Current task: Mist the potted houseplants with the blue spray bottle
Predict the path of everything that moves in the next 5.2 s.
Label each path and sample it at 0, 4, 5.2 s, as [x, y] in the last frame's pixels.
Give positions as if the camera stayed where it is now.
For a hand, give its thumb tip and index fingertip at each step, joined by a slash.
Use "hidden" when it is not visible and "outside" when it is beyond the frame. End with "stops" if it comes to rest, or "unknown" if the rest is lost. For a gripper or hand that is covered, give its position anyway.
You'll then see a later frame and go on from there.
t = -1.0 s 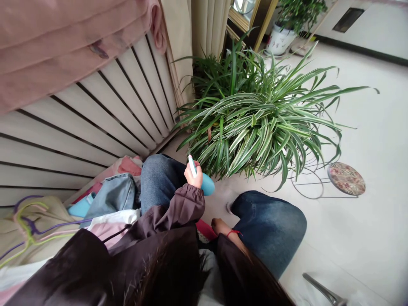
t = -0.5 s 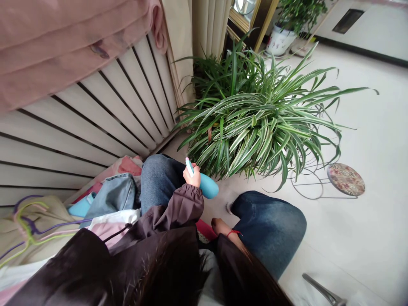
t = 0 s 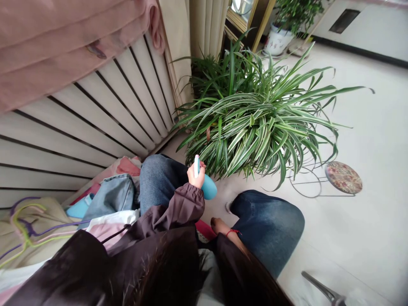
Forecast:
blue spray bottle: [205, 182] [242, 197] [239, 204]
left hand: [202, 168]/[203, 165] [254, 197]/[249, 178] [224, 212]/[222, 212]
right hand: [208, 227]/[210, 226] [239, 187]/[233, 179] [243, 189]/[240, 188]

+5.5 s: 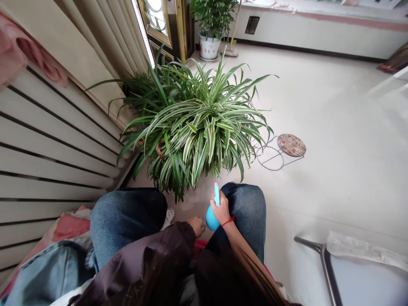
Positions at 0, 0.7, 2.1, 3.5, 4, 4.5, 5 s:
blue spray bottle: [214, 212] [213, 215] [218, 207] [227, 206] [232, 200] [229, 194] [224, 188]
right hand: [213, 197]/[212, 196] [212, 200]/[211, 198] [221, 196]/[221, 191] [232, 181]/[227, 179] [239, 172]/[234, 173] [232, 165]/[228, 167] [226, 159]/[222, 156]

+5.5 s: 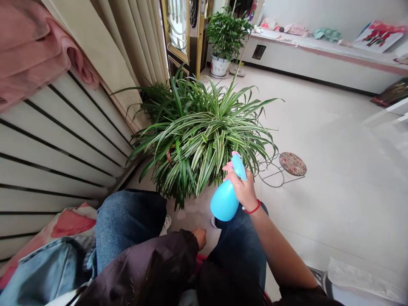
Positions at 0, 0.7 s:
blue spray bottle: [227, 195] [216, 198]
right hand: [229, 168]/[224, 168] [216, 170]/[211, 167]

